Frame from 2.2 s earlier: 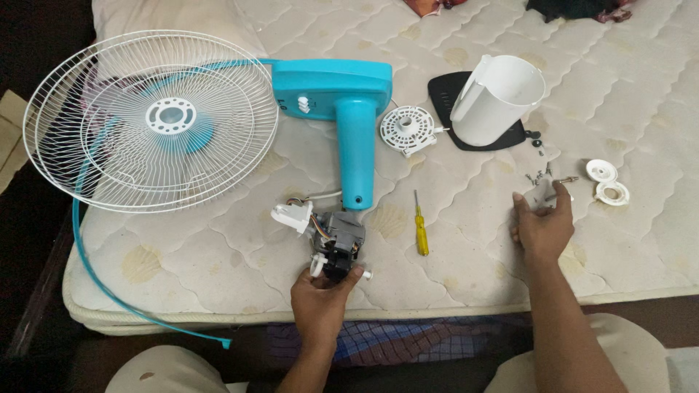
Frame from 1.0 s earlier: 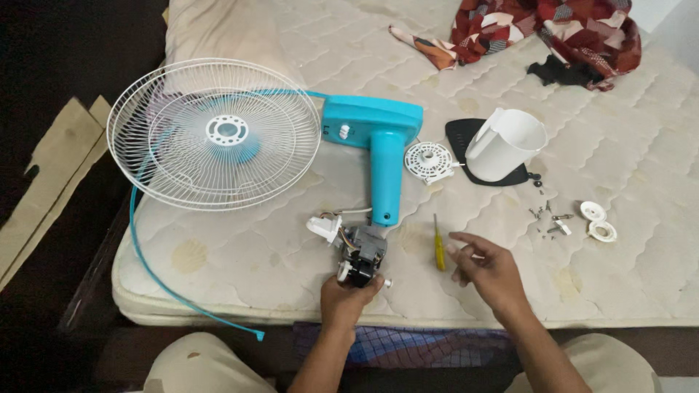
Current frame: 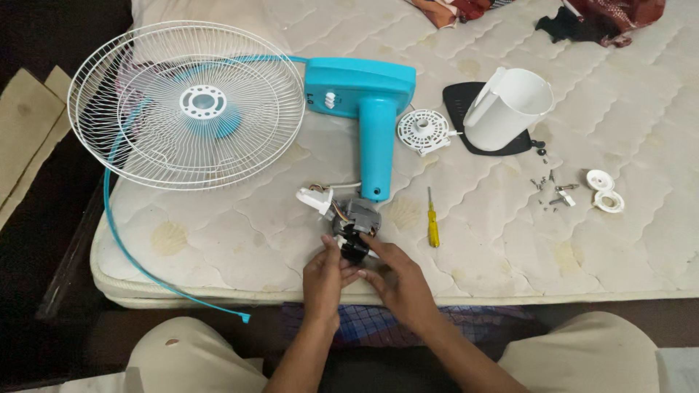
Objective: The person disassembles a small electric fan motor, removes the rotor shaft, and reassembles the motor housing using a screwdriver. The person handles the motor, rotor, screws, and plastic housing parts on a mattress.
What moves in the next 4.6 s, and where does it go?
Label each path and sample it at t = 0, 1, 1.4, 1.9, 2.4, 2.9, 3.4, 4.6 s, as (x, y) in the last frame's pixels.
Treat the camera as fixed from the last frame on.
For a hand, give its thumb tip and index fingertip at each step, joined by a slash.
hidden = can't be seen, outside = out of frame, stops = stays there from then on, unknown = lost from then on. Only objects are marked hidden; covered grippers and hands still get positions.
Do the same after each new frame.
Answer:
grey fan motor with black gearbox: (356, 227) (392, 208) (394, 209) (394, 209) (391, 211) (372, 225) (355, 227) (345, 222)
left hand: (326, 237)/(351, 248) (331, 237)/(378, 231) (336, 237)/(386, 228) (332, 237)/(383, 227) (327, 237)/(380, 233) (318, 244)/(365, 253) (322, 230)/(353, 240) (323, 224)/(339, 241)
right hand: (360, 275)/(364, 233) (424, 230)/(416, 214) (425, 232)/(419, 216) (423, 240)/(423, 217) (421, 236)/(417, 216) (391, 255)/(389, 229) (374, 273)/(378, 223) (377, 263)/(368, 242)

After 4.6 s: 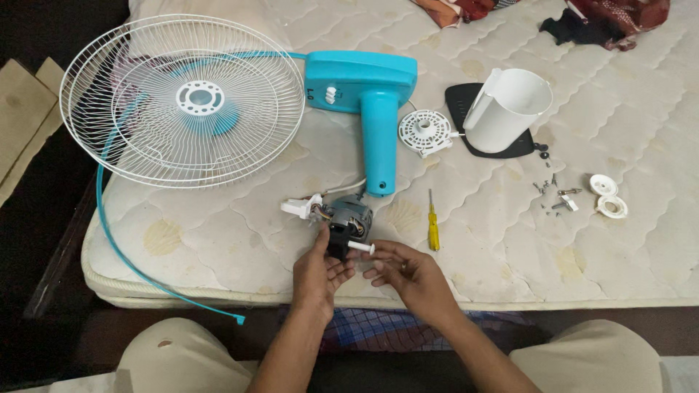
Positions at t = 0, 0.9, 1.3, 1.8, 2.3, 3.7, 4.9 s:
yellow screwdriver: (433, 224) (433, 224) (433, 224) (433, 224) (440, 207) (450, 210) (450, 210)
left hand: (323, 226)/(339, 243) (320, 226)/(339, 242) (296, 230)/(337, 239) (281, 236)/(334, 243) (308, 227)/(341, 245) (320, 225)/(340, 243) (326, 226)/(338, 241)
right hand: (378, 266)/(369, 244) (370, 290)/(362, 270) (371, 288)/(363, 273) (397, 268)/(388, 259) (442, 234)/(439, 226) (525, 208)/(552, 206) (376, 239)/(373, 234)

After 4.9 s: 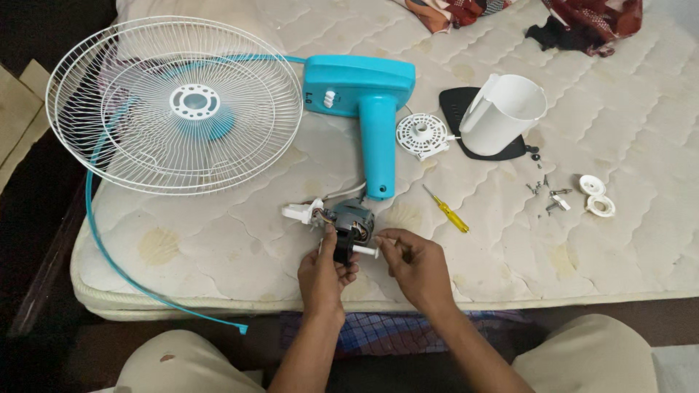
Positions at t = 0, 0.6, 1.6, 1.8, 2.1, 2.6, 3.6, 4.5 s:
yellow screwdriver: (450, 213) (450, 213) (450, 213) (450, 213) (450, 213) (437, 209) (382, 246) (378, 244)
small metal screw: (376, 237) (360, 230) (355, 232) (355, 230) hidden hidden hidden hidden
left hand: (329, 229)/(340, 244) (333, 228)/(346, 245) (336, 227)/(344, 246) (334, 227)/(345, 245) (351, 232)/(349, 245) (347, 232)/(341, 245) (341, 231)/(333, 244) (338, 233)/(329, 247)
right hand: (379, 242)/(376, 236) (364, 238)/(364, 240) (362, 239)/(358, 239) (360, 239)/(359, 239) (362, 236)/(355, 236) (433, 229)/(440, 204) (385, 256)/(382, 240) (386, 245)/(383, 241)

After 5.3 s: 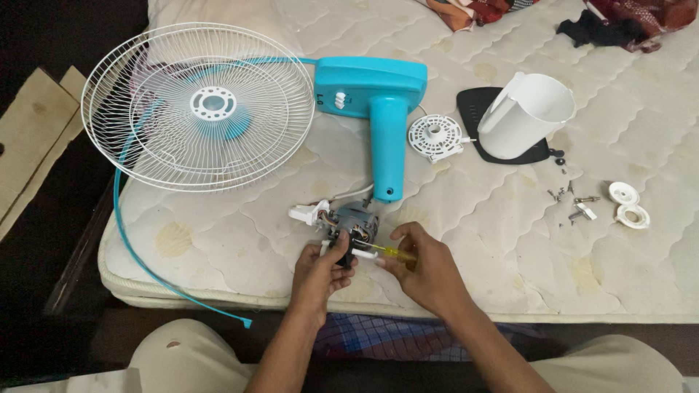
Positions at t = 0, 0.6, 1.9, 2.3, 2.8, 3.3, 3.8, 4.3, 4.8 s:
yellow screwdriver: (389, 251) (383, 255) (372, 251) (379, 250) (400, 238) (584, 230) (580, 226) (594, 227) (470, 219)
right hand: (380, 261)/(394, 243) (376, 261)/(391, 246) (382, 250)/(380, 264) (381, 261)/(380, 248) (401, 243)/(399, 258) (568, 231)/(574, 224) (560, 219)/(573, 220) (579, 223)/(577, 228) (451, 227)/(449, 221)

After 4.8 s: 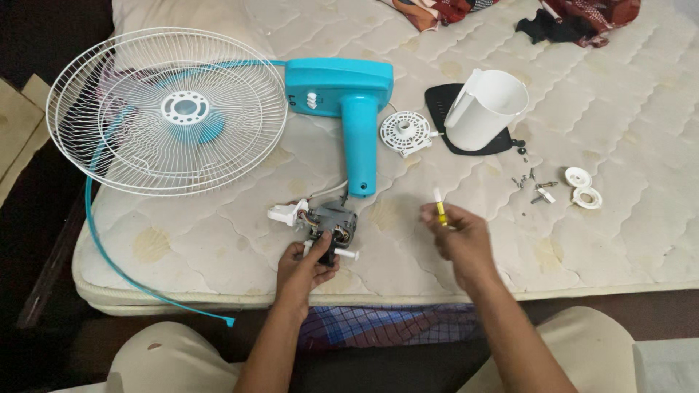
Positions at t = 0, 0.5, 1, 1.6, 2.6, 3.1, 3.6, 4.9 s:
yellow screwdriver: (441, 211) (357, 265) (353, 266) (349, 265) (351, 264) (354, 264) (378, 273) (358, 273)
right hand: (425, 219)/(423, 214) (339, 273)/(340, 267) (335, 267)/(335, 265) (334, 270)/(333, 266) (332, 266)/(333, 264) (331, 266)/(334, 264) (367, 286)/(361, 274) (366, 278)/(366, 273)

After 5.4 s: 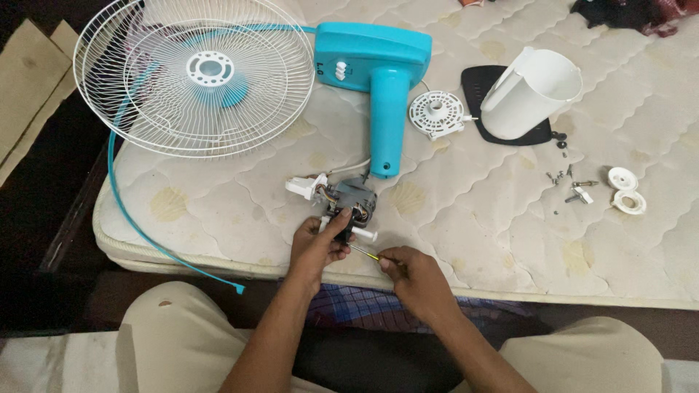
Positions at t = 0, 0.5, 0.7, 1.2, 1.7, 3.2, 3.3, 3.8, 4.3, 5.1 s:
left hand: (347, 212)/(340, 225) (345, 214)/(340, 225) (346, 214)/(340, 224) (347, 214)/(341, 227) (346, 215)/(340, 226) (351, 217)/(341, 228) (350, 218)/(340, 227) (353, 219)/(341, 229) (348, 218)/(341, 228) (316, 210)/(337, 222)
right hand: (381, 262)/(380, 259) (381, 264)/(381, 260) (381, 263)/(381, 260) (382, 262)/(381, 260) (379, 265)/(381, 255) (369, 267)/(379, 256) (370, 262)/(377, 262) (370, 264)/(386, 262) (372, 263)/(385, 259) (367, 254)/(373, 256)

